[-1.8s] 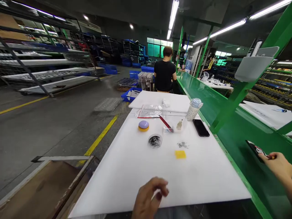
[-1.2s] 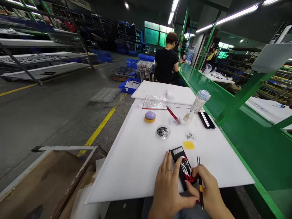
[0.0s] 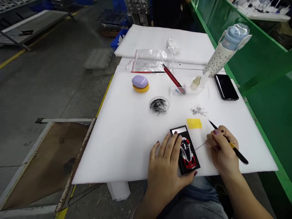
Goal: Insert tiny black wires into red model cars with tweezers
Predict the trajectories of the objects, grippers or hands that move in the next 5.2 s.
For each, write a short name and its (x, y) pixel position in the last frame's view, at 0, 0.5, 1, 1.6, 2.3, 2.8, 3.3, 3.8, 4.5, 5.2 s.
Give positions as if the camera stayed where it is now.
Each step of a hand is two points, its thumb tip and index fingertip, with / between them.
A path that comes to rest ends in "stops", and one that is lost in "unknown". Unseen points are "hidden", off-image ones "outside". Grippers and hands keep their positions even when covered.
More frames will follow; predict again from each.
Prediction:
red and white model car on black base: (187, 152) (186, 152) (190, 162) (193, 160) (198, 161) stops
black tweezers with yellow band: (229, 143) (228, 144) (223, 73) outside (224, 103) (222, 104) (227, 104) (215, 107) (226, 105) (226, 105)
thin glue applicator needle: (201, 146) (200, 146) (207, 72) (205, 75) stops
left hand: (191, 165)/(182, 137) (191, 165)/(181, 138) (192, 180)/(187, 147) (203, 189)/(186, 142) (209, 208)/(191, 143) (208, 214)/(190, 143) (208, 212)/(189, 143) (209, 216)/(190, 143) (207, 213)/(188, 143) (200, 208)/(188, 143)
right hand: (213, 130)/(220, 144) (213, 131)/(220, 144) (210, 58)/(216, 69) unknown

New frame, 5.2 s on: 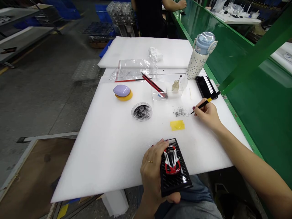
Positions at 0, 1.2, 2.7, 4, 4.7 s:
black tweezers with yellow band: (204, 104) (205, 102) (198, 94) (204, 98) (211, 126)
left hand: (170, 207)/(168, 145) (171, 204)/(168, 145) (174, 209)/(168, 145) (172, 205)/(168, 145) (183, 206)/(170, 146)
right hand: (192, 107)/(197, 109) (193, 106)/(197, 108) (184, 98)/(191, 99) (195, 104)/(198, 104) (194, 126)/(202, 129)

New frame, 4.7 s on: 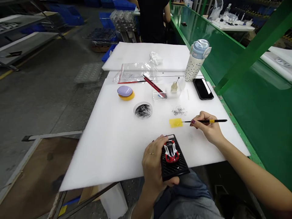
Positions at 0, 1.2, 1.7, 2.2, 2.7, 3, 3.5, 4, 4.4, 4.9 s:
red and white model car on black base: (172, 155) (172, 153) (174, 154) (174, 154) (173, 154) (173, 154) (173, 154) (173, 154) (194, 154) (198, 151)
black tweezers with yellow band: (205, 122) (200, 146) (198, 147) (198, 146) (197, 146) (197, 146) (197, 146) (198, 144) (228, 154) (221, 154)
tiny black wire: (182, 122) (173, 139) (172, 144) (174, 146) (173, 146) (173, 147) (172, 147) hidden hidden hidden
left hand: (179, 188)/(168, 140) (181, 182)/(168, 139) (172, 154)/(168, 138) (171, 152)/(169, 139) (173, 154)/(169, 139) (174, 157)/(168, 139) (170, 154)/(168, 139) (172, 157)/(168, 139) (213, 165)/(184, 139) (207, 161)/(189, 139)
right hand: (190, 122)/(197, 126) (186, 142)/(192, 147) (186, 145)/(191, 149) (186, 145)/(191, 150) (186, 145)/(190, 149) (186, 146)/(190, 149) (185, 146)/(190, 149) (189, 143)/(192, 146) (211, 143)/(206, 145) (203, 149)/(208, 148)

